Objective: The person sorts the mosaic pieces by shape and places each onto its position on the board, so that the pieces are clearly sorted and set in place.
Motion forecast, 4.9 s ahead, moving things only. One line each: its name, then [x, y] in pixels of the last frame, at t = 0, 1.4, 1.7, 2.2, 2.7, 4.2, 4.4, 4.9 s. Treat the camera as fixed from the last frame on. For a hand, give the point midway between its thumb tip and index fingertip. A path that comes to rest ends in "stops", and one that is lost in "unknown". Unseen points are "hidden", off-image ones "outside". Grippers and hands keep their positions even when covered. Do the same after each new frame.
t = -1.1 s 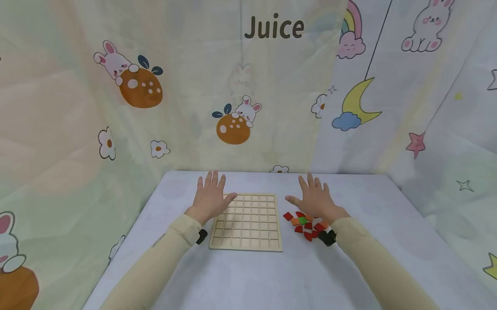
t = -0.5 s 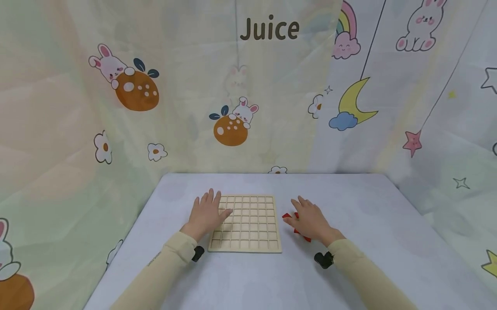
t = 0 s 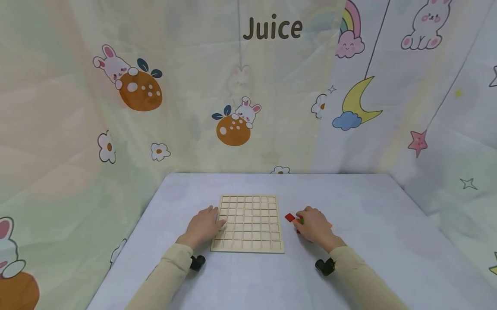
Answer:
orange square tile: hidden [295, 222] [294, 222] [280, 219] [280, 223] [256, 216] [253, 215] [242, 215]
left hand: [222, 216] [225, 230] [223, 226] stops
right hand: [298, 221] [296, 225] [296, 224] [281, 219] [281, 225] [256, 217] [254, 217] [243, 217]

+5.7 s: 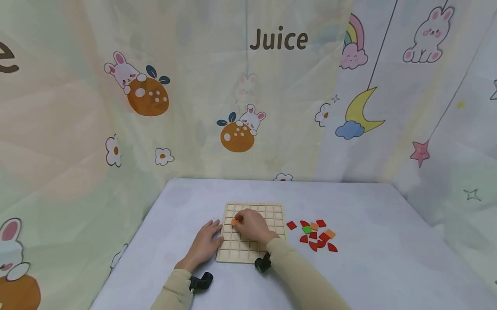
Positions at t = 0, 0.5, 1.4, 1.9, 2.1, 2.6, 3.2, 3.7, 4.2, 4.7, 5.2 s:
right hand: [234, 223] [231, 223] [230, 221] [229, 220] [229, 220] [230, 220] [240, 219] [252, 224] [262, 224] [285, 219] [293, 224]

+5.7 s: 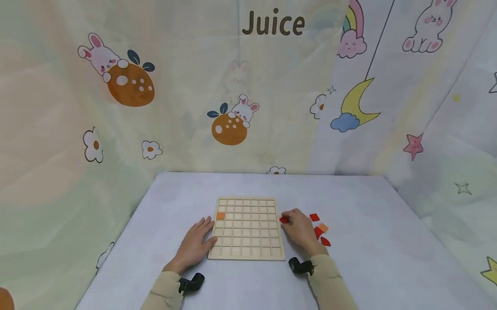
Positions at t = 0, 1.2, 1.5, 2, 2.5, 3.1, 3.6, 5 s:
red square tile: [284, 220] [273, 217] [259, 215] [250, 214] [243, 215] [234, 215] [230, 216] [230, 216]
right hand: [284, 221] [273, 219] [259, 217] [251, 215] [243, 217] [233, 217] stops

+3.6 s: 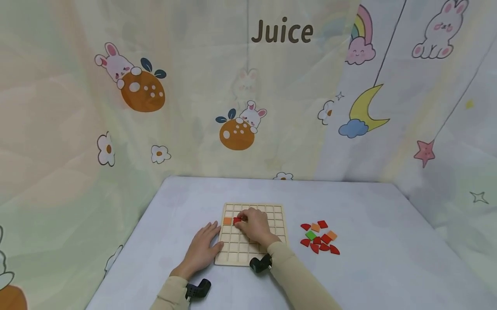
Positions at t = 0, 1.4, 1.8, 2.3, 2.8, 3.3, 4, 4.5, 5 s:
right hand: [237, 222] [237, 222] [241, 224] [255, 224] [264, 219] [284, 215] [310, 217] [323, 220] [331, 225]

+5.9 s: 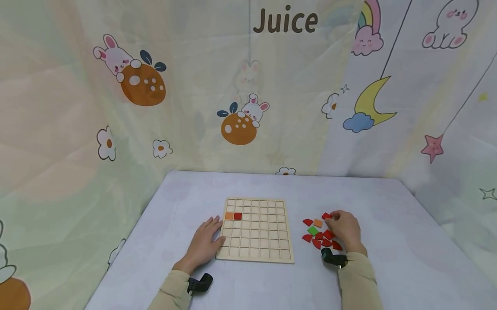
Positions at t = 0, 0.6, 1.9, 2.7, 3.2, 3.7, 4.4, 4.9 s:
red square tile: [327, 216] [313, 212] [284, 212] [272, 213] [261, 220] [256, 218] [249, 216] [247, 216]
right hand: [333, 220] [318, 214] [288, 214] [276, 215] [263, 222] [258, 219] [252, 218] [249, 218]

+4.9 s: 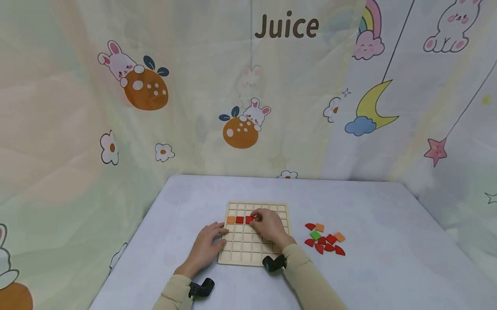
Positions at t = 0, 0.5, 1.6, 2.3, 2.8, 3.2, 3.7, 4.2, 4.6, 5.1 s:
right hand: [251, 221] [251, 221] [262, 223] [286, 225] [296, 223] [312, 220] [326, 222] [325, 227] [324, 230] [324, 225]

